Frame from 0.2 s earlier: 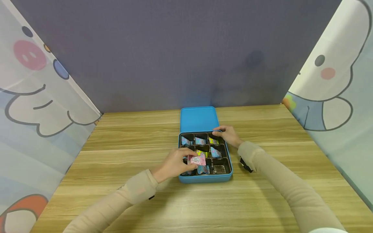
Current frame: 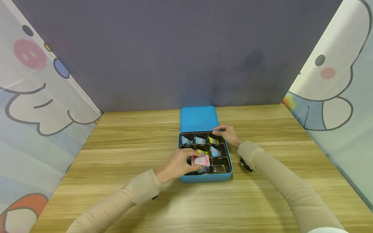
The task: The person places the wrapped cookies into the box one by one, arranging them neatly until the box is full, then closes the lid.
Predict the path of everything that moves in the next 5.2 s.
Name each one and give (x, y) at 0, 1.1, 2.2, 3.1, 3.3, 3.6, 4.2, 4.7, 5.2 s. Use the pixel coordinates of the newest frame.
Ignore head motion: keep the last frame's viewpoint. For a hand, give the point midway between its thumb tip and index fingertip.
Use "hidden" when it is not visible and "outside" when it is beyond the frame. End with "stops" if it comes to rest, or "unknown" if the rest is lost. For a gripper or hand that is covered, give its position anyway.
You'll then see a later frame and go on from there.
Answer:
pink wrapped cookie: (202, 161) (217, 165) (223, 165) (223, 165) (223, 165) (219, 166) stops
left hand: (202, 164) (218, 169) (223, 168) (224, 168) (224, 168) (224, 168) (224, 168) (221, 166) (213, 165)

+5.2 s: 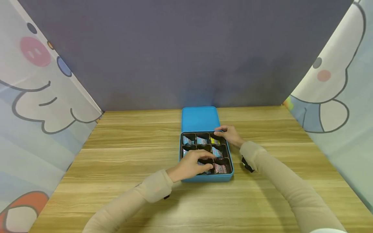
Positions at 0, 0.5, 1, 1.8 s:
left hand: (215, 164) (198, 160) (179, 148) (174, 118)
right hand: (215, 133) (216, 132) (223, 131) (232, 116)

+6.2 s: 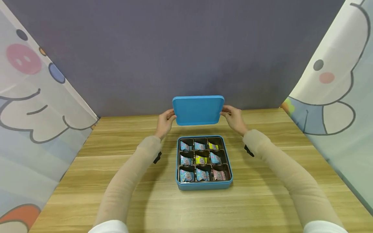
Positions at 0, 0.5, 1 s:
blue square lid: (198, 110) (200, 119) (200, 131)
left hand: (175, 112) (174, 118) (174, 131)
right hand: (221, 110) (223, 116) (225, 129)

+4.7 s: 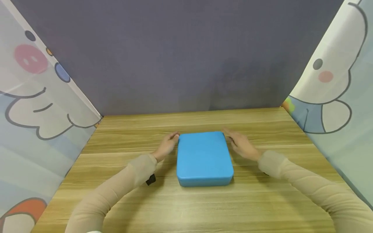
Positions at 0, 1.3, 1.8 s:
right hand: (225, 136) (220, 130) (220, 129)

